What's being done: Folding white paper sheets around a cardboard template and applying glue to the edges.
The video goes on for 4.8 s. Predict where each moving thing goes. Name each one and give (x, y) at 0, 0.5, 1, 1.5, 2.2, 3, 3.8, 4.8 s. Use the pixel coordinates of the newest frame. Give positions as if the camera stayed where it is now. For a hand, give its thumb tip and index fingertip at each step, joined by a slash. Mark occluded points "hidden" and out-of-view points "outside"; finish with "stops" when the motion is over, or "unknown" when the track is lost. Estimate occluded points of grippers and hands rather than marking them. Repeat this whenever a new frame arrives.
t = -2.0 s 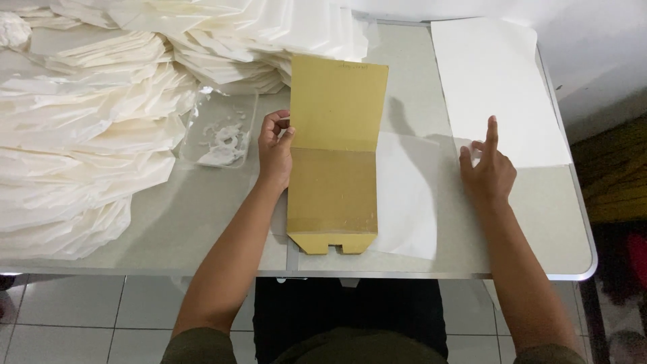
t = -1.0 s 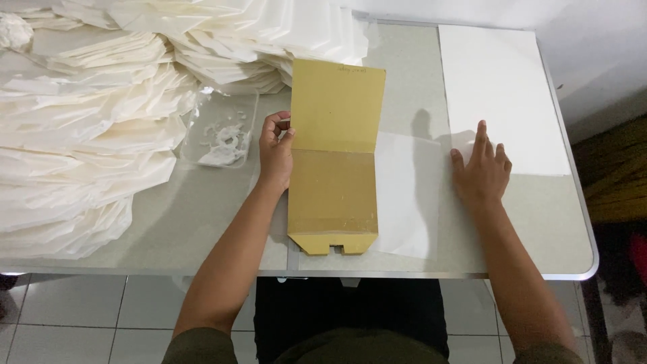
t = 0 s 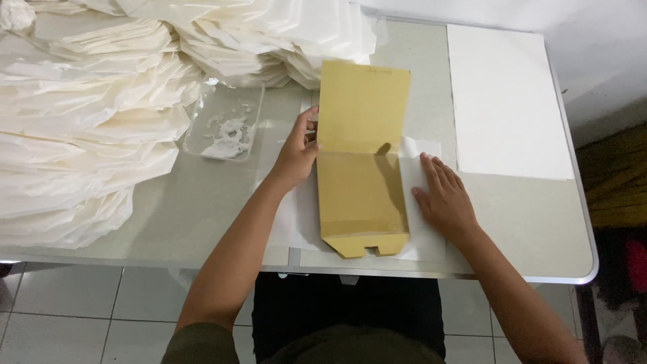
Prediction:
yellow-brown cardboard template: (361, 162) (368, 157) (376, 153) (378, 149) (385, 136) (372, 146) (371, 150) (363, 145)
left hand: (318, 146)/(316, 110) (324, 155)/(324, 118) (343, 223)/(331, 150) (338, 233)/(332, 169) (341, 230)/(343, 177) (347, 221)/(322, 158) (331, 127)/(329, 118) (327, 124)/(321, 106)
right hand: (416, 188)/(422, 159) (394, 208)/(394, 174) (407, 196)/(408, 164) (413, 199)/(413, 167) (405, 206)/(401, 193) (387, 223)/(373, 215) (385, 225)/(370, 215) (380, 227)/(366, 220)

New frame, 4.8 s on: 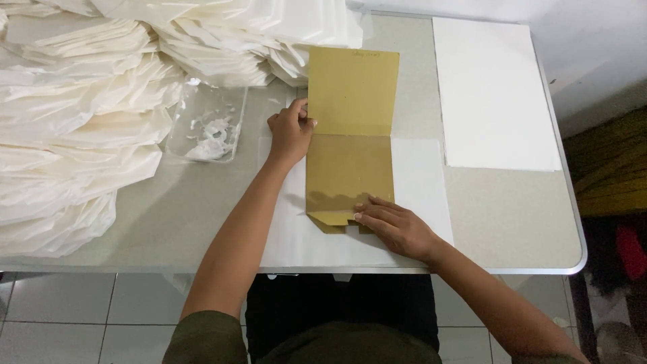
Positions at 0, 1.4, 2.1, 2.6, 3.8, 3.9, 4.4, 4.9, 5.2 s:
left hand: (314, 122)/(307, 104) (324, 175)/(308, 125) (324, 176)/(307, 127) (324, 173)/(307, 127) (299, 171)/(280, 141) (298, 171)/(280, 142) (323, 194)/(316, 156) stops
right hand: (368, 225)/(353, 219) (371, 224)/(361, 211) (374, 221)/(364, 194) (374, 216)/(365, 204) (373, 222)/(363, 199) (374, 223)/(363, 199) (375, 220)/(364, 201) stops

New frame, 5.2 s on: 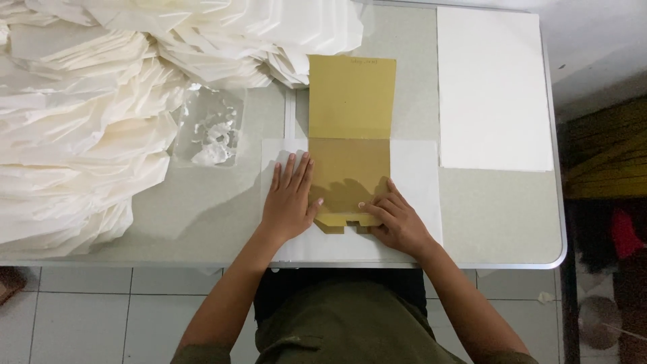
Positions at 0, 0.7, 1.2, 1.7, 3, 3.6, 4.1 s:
left hand: (321, 199)/(313, 162) (311, 189)/(285, 153) (309, 186)/(268, 155) (313, 188)/(288, 157) (301, 190)/(278, 149) (339, 200)/(339, 152) (348, 197)/(360, 162)
right hand: (367, 222)/(360, 206) (364, 228)/(361, 200) (361, 227)/(358, 200) (362, 235)/(359, 206) (363, 235)/(359, 204) (367, 234)/(370, 198) (386, 216)/(389, 182)

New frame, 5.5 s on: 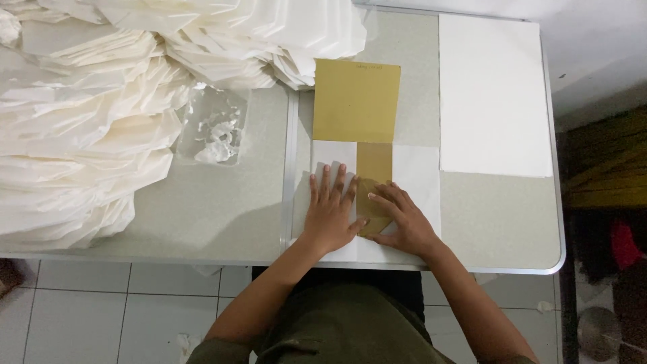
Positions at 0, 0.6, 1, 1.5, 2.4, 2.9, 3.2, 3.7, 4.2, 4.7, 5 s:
left hand: (365, 219)/(357, 177) (364, 218)/(357, 178) (334, 213)/(349, 179) (335, 220)/(349, 179) (339, 241)/(342, 192) (319, 261)/(324, 195) (323, 252)/(322, 197) (313, 244)/(321, 185) (319, 233)/(318, 171) (313, 261)/(329, 194) (334, 246)/(339, 182)
right hand: (371, 237)/(368, 198) (371, 236)/(366, 198) (393, 222)/(376, 190) (359, 211)/(371, 174) (343, 228)/(347, 188) stops

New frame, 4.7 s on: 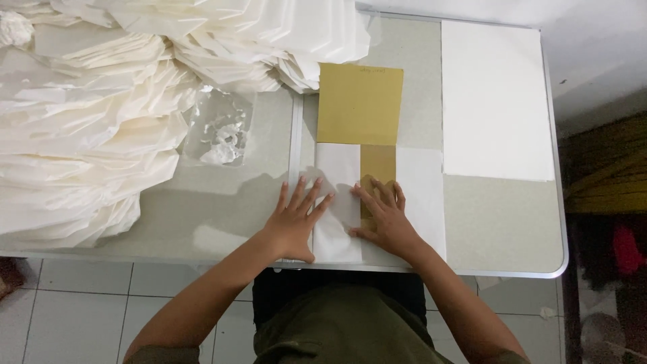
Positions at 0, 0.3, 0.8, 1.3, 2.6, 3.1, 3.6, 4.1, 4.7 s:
left hand: (317, 261)/(333, 194) (338, 246)/(343, 182) (350, 246)/(346, 178) (348, 243)/(343, 177) (349, 249)/(344, 174) stops
right hand: (347, 231)/(351, 188) (347, 231)/(353, 187) (349, 227)/(352, 186) (258, 185)/(253, 145) (343, 165)/(337, 138) (353, 177)/(358, 153) (356, 190)/(356, 168) (354, 202)/(357, 176) (353, 196)/(357, 169)

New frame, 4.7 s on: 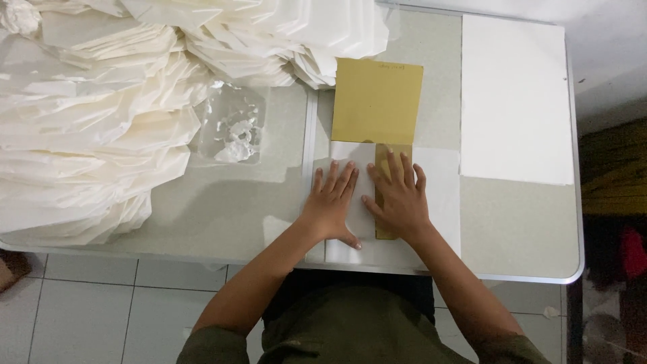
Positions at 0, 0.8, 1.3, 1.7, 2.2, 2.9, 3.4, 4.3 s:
right hand: (365, 197)/(369, 169) (366, 199)/(371, 182) (361, 205)/(369, 179) (365, 177)/(371, 159) (358, 213)/(370, 177) (383, 167)/(372, 160) (361, 189)/(367, 166) (355, 207)/(365, 168)

